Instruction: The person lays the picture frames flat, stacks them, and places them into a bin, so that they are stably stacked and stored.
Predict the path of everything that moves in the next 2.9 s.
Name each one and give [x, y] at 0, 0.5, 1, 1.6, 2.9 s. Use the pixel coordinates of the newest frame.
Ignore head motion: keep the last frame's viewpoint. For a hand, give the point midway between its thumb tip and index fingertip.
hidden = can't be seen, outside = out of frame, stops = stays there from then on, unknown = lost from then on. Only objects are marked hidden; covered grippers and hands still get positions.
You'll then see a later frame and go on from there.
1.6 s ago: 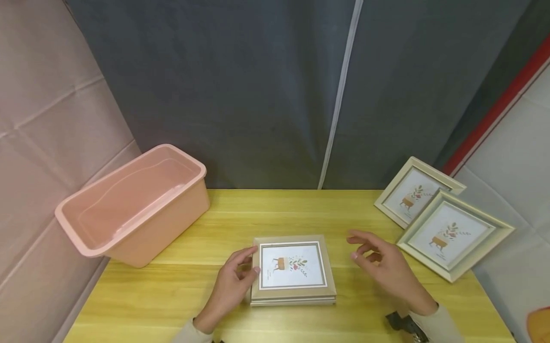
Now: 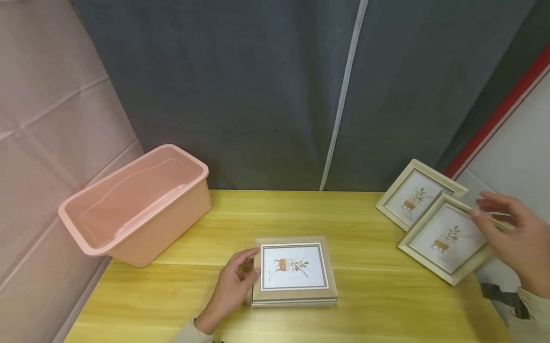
cream picture frame with gray-green inner border: [451, 238] [451, 238] [445, 241] [438, 248] [397, 234]
right hand: [482, 201] [487, 209] [478, 219] [467, 223] [441, 214]

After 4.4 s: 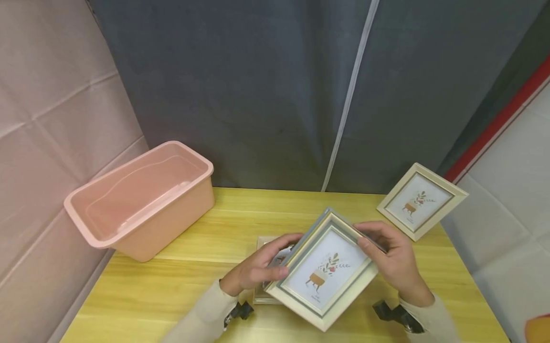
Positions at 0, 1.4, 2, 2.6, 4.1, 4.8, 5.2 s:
cream picture frame with gray-green inner border: [325, 271] [315, 254] [310, 249] [301, 254] [295, 262] stops
left hand: [299, 252] [278, 248] [278, 254] [261, 248] [259, 250] stops
right hand: [361, 236] [353, 230] [352, 231] [339, 241] [328, 253] [329, 252] [342, 243]

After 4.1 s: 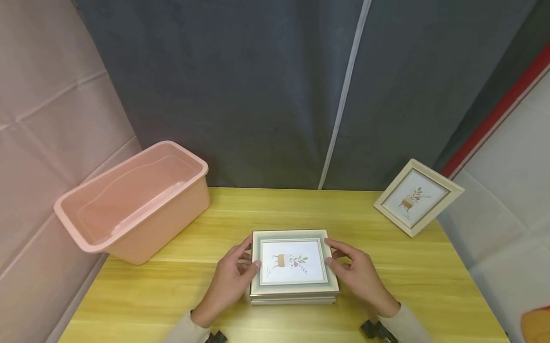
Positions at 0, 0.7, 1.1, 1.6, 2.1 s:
right hand: [325, 252] [327, 251] [339, 242] [369, 221] [409, 198]

